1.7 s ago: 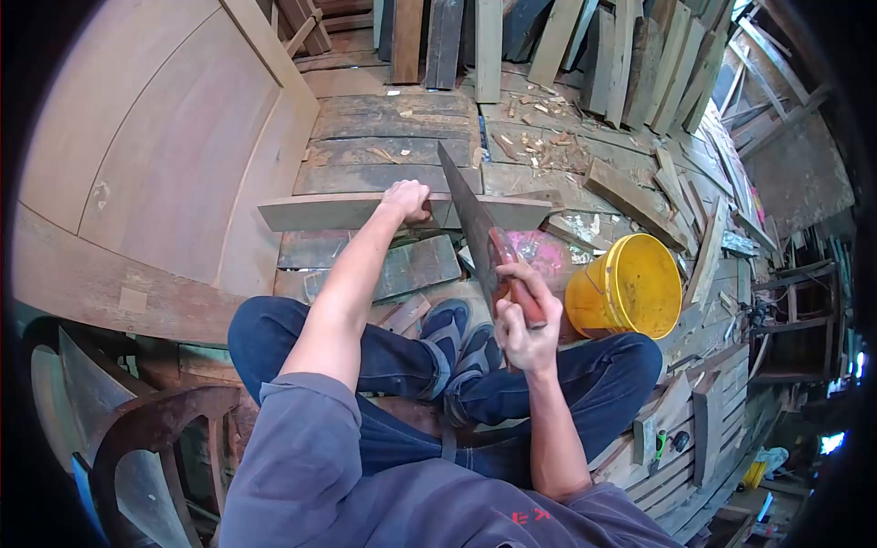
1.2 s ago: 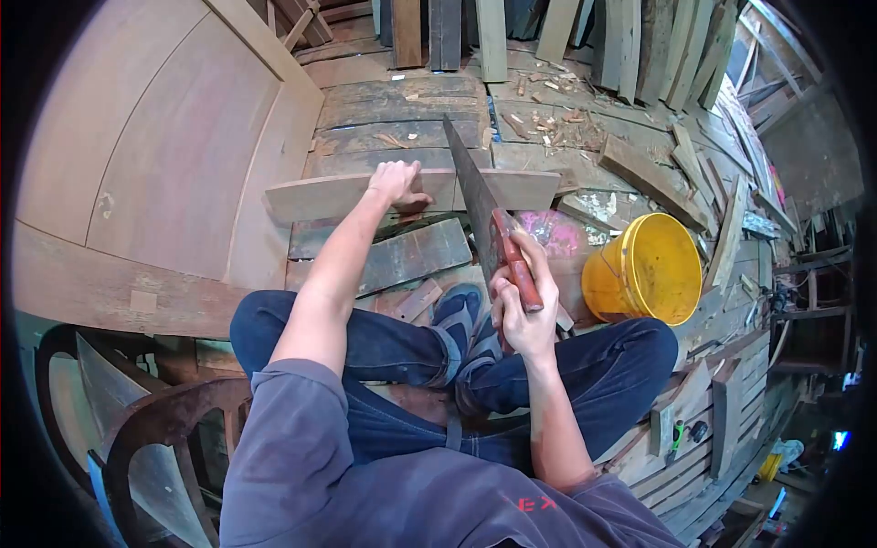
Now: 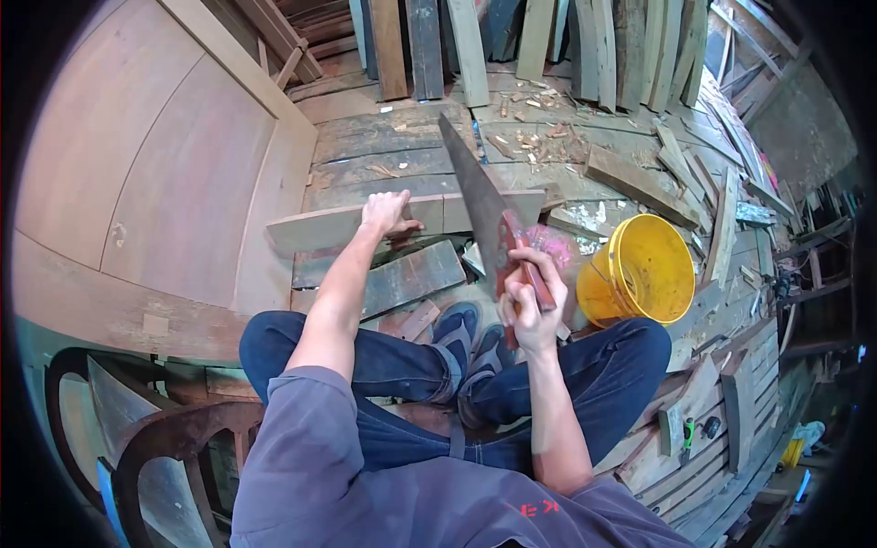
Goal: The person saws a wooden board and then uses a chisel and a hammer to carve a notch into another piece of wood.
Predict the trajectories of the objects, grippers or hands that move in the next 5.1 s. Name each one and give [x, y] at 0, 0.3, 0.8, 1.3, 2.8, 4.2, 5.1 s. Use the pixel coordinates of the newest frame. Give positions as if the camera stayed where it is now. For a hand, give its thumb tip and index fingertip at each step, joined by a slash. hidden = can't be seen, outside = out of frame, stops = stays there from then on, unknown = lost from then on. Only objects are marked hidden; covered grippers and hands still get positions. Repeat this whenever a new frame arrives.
hand saw with red handle: [495, 219] [501, 242] [507, 264] [498, 270] [463, 282] [556, 272] [608, 240]
right hand: [517, 282]/[514, 255] [530, 304]/[527, 275] [549, 337]/[544, 301] [544, 355]/[539, 317] [476, 376]/[475, 334] [652, 306]/[639, 281] [641, 316]/[646, 285]

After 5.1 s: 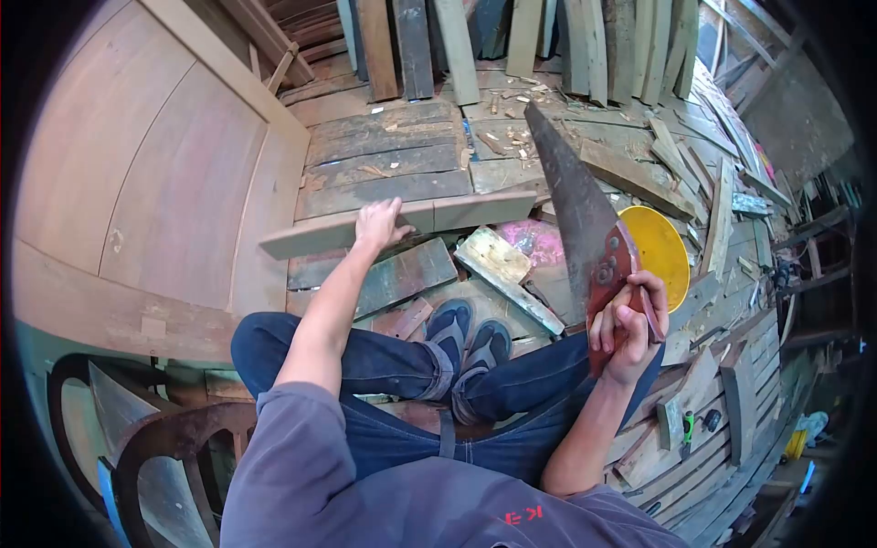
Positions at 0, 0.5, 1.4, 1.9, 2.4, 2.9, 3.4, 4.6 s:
hand saw with red handle: [589, 230] [609, 242] [596, 242] [530, 229] [473, 240] [482, 188] [480, 209] [480, 216]
long flat wooden board: [399, 221] [410, 256] [421, 236] [398, 235] stops
left hand: [411, 230]/[395, 210] [399, 282]/[414, 241] [410, 266]/[408, 210] [417, 223]/[390, 204] [411, 217]/[391, 215] stops
right hand: [626, 306]/[631, 274] [640, 306]/[645, 275] [625, 301]/[627, 272] [574, 304]/[572, 280] [529, 292]/[531, 267] [553, 194]/[558, 214] [545, 213]/[551, 231] [545, 221]/[551, 241]

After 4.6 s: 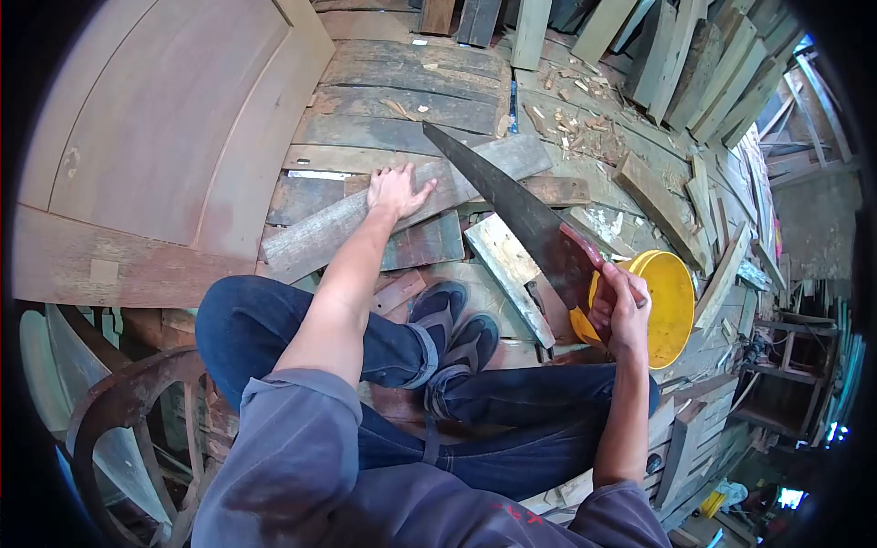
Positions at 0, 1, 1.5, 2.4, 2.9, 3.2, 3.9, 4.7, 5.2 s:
hand saw with red handle: [534, 227] [461, 153] [461, 176] [528, 265] [515, 269] [518, 280] [484, 225] [507, 254] [509, 251]
right hand: [607, 264]/[605, 289] [503, 185]/[496, 196] [481, 222]/[486, 229] [593, 326]/[585, 348] [556, 337]/[549, 361] [562, 352]/[558, 371] [514, 285]/[511, 303] [543, 323]/[540, 341] [549, 313]/[544, 331]

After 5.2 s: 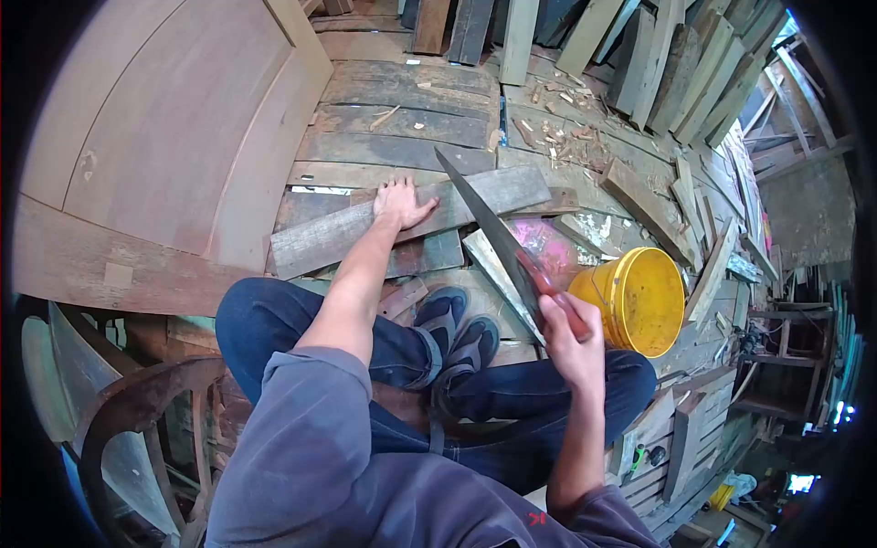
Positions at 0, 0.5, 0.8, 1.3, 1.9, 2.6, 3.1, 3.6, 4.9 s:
hand saw with red handle: [507, 247] [505, 242] [480, 216] [485, 222] [499, 234] [495, 228] [494, 230] [493, 221] [502, 255]
right hand: [545, 298]/[541, 316] [531, 283]/[534, 294] [500, 266]/[500, 272] [513, 263]/[512, 277] [527, 289]/[533, 303] [514, 277]/[522, 287] [515, 279]/[522, 287] [513, 264]/[521, 282] [515, 316]/[526, 326]

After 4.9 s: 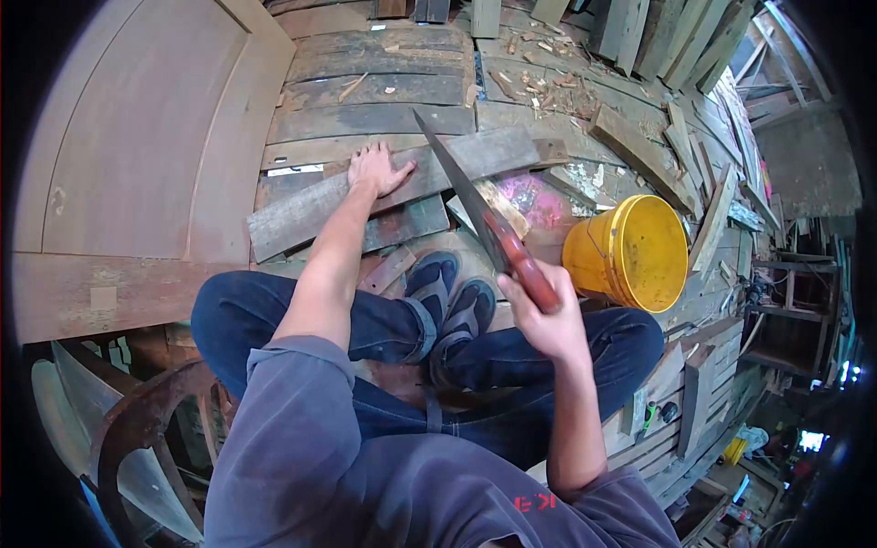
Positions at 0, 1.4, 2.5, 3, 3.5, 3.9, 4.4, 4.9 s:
hand saw with red handle: [480, 214] [476, 180] [554, 210] [615, 206] [605, 202] [606, 203] [634, 218] [626, 222]
long flat wooden board: [391, 182] [397, 181] [414, 198] [421, 210] stops
left hand: [412, 165]/[380, 147] [413, 165]/[382, 149] [422, 204]/[413, 172] [454, 204]/[425, 187] [454, 197]/[421, 184] [450, 204]/[421, 181] [453, 196]/[419, 184] [453, 195]/[419, 186]
right hand: [501, 280]/[514, 291] [495, 233]/[500, 244] [568, 261]/[574, 268] [613, 248]/[608, 247] [611, 244]/[603, 237] [612, 241]/[602, 240] [640, 241]/[631, 252] [634, 241]/[625, 249]

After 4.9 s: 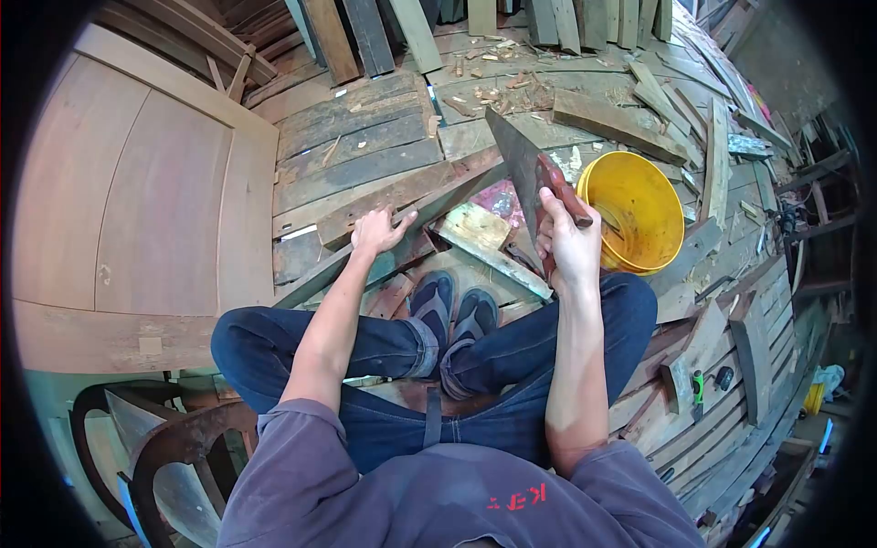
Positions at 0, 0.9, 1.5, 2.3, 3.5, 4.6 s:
hand saw with red handle: [529, 175] [520, 178] [513, 173] [551, 155] [701, 467] [677, 476]
long flat wooden board: [391, 234] [389, 238] [383, 217] [384, 219] [401, 209] [402, 203]
left hand: [415, 216]/[391, 217] [417, 223]/[391, 215] [399, 213]/[375, 177] [397, 237]/[385, 185] [393, 234]/[384, 186] [389, 233]/[382, 184]
right hand: [544, 190]/[543, 202] [537, 190]/[534, 200] [525, 202]/[535, 209] [602, 206]/[593, 205] [662, 488]/[663, 496] [694, 398]/[711, 391]

